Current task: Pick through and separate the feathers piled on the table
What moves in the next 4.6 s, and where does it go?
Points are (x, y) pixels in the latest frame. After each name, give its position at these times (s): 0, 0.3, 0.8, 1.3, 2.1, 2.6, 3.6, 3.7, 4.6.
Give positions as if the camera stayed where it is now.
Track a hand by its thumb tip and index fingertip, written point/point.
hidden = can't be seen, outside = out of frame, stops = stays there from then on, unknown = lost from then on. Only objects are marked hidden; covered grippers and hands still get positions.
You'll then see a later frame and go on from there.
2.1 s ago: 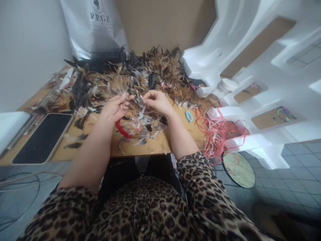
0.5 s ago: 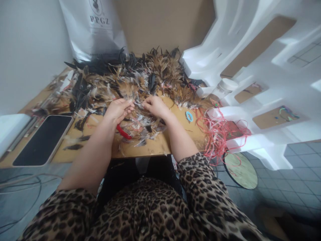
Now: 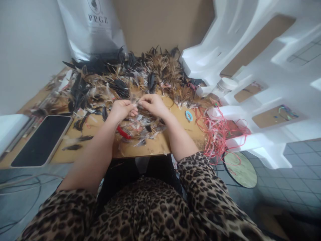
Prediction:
bunch of golden-brown feathers: (135, 94) (138, 98) (143, 105) (147, 99) (148, 109) (136, 91) (138, 93) (138, 93) (143, 91)
left hand: (137, 106)/(137, 109) (140, 112)/(139, 114) (145, 116)/(142, 119) (143, 109)/(142, 112) (144, 114)/(142, 118) (136, 103)/(136, 106) (139, 107)/(134, 112) (139, 108)/(134, 111) (141, 105)/(140, 108)
right hand: (140, 102)/(140, 105) (138, 104)/(137, 107) (140, 104)/(140, 106) (142, 103)/(145, 106) (143, 106)/(144, 107) (138, 103)/(138, 105) (138, 103)/(140, 103) (138, 103)/(139, 103) (142, 96)/(143, 98)

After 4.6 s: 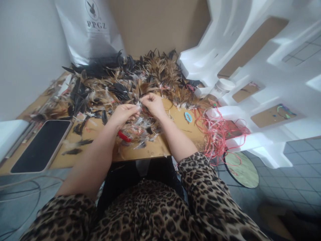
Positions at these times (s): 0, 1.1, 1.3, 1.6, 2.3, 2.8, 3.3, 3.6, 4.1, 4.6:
bunch of golden-brown feathers: (141, 94) (138, 94) (138, 95) (135, 95) (134, 94) stops
left hand: (140, 108)/(139, 111) (135, 104)/(137, 106) (137, 107)/(137, 106) (138, 108)/(137, 105) (138, 108)/(137, 107) (138, 108)/(137, 107) (136, 108)/(134, 106) (138, 110)/(136, 106) (135, 107)/(134, 104) (133, 105)/(133, 104)
right hand: (141, 99)/(142, 101) (137, 105)/(138, 106) (138, 105)/(139, 108) (138, 105)/(142, 109) (139, 101)/(140, 103) (137, 104)/(139, 106) (137, 107)/(138, 109) (137, 105)/(135, 106) stops

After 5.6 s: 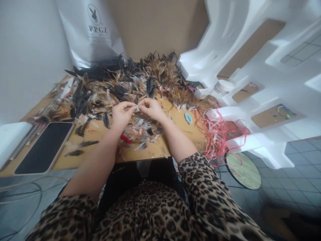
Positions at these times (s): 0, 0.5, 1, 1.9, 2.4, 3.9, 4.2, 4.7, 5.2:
left hand: (136, 108)/(136, 107) (133, 105)/(132, 105) (132, 102)/(132, 105) (134, 105)/(132, 103) (136, 107)/(135, 106) (136, 106)/(133, 106) (137, 107)/(135, 106) (135, 105)/(132, 106) (135, 105)/(133, 105)
right hand: (139, 107)/(139, 108) (143, 103)/(143, 103) (142, 104)/(142, 104) (140, 99)/(142, 103) (137, 103)/(138, 105) (137, 106)/(140, 106) (137, 104)/(141, 107) (138, 101)/(142, 104) (136, 101)/(140, 105)

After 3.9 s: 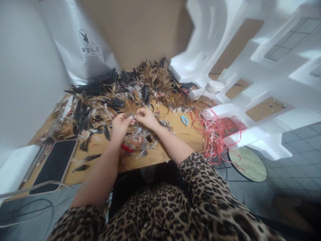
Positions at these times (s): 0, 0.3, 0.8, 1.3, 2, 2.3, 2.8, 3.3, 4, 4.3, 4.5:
bunch of golden-brown feathers: (131, 108) (132, 108) (130, 109) (129, 109) (132, 107) (132, 107) (133, 106) (132, 107) (172, 94) (178, 102) (178, 103)
right hand: (134, 116)/(137, 116) (134, 115)/(138, 116) (134, 112)/(139, 114) (133, 112)/(137, 115) (132, 115)/(135, 116) (131, 114)/(135, 115) (133, 113)/(137, 115) (133, 114)/(136, 115) (176, 96)/(178, 101) (183, 106)/(183, 108) (181, 108)/(181, 108)

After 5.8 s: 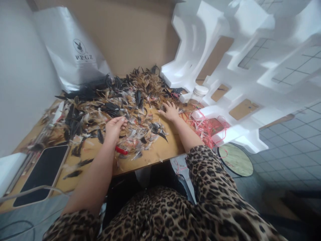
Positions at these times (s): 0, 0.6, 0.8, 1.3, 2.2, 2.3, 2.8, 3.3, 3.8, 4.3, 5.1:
left hand: (125, 119)/(125, 118) (123, 118)/(123, 117) (117, 117)/(117, 116) (107, 115)/(108, 115) (123, 119)/(122, 118) (124, 120)/(123, 118) (127, 121)/(125, 119) (124, 119)/(120, 117) (126, 120)/(122, 117) stops
right hand: (158, 111)/(162, 103) (187, 100)/(184, 101) (179, 102)/(177, 103) (148, 108)/(147, 108) (132, 110)/(133, 113) (131, 111)/(132, 113) (124, 115)/(127, 117) (124, 117)/(127, 119) (126, 119)/(127, 121) (126, 115)/(127, 116) (123, 116)/(124, 118)

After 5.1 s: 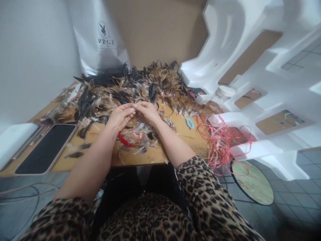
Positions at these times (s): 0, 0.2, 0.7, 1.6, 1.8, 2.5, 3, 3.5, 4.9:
small tuft of tan feathers: (133, 100) (134, 101) (136, 102) (135, 102) (136, 102) (130, 99) (131, 100) (115, 93) (116, 90)
bunch of black feathers: (152, 92) (152, 92) (152, 92) (152, 92) (152, 92) (152, 92) (152, 92) (152, 92) (151, 77)
left hand: (135, 110)/(134, 105) (136, 111)/(135, 106) (136, 113)/(137, 107) (137, 113)/(137, 112) (137, 112)/(137, 112) (131, 107)/(130, 108) (132, 108)/(131, 108) (121, 100)/(119, 102) (118, 101)/(117, 102)
right hand: (133, 104)/(134, 108) (134, 105)/(135, 108) (136, 108)/(137, 110) (135, 106)/(137, 109) (134, 106)/(138, 110) (144, 125)/(141, 125) (142, 111)/(144, 113) (141, 113)/(142, 115) (151, 96)/(153, 99)

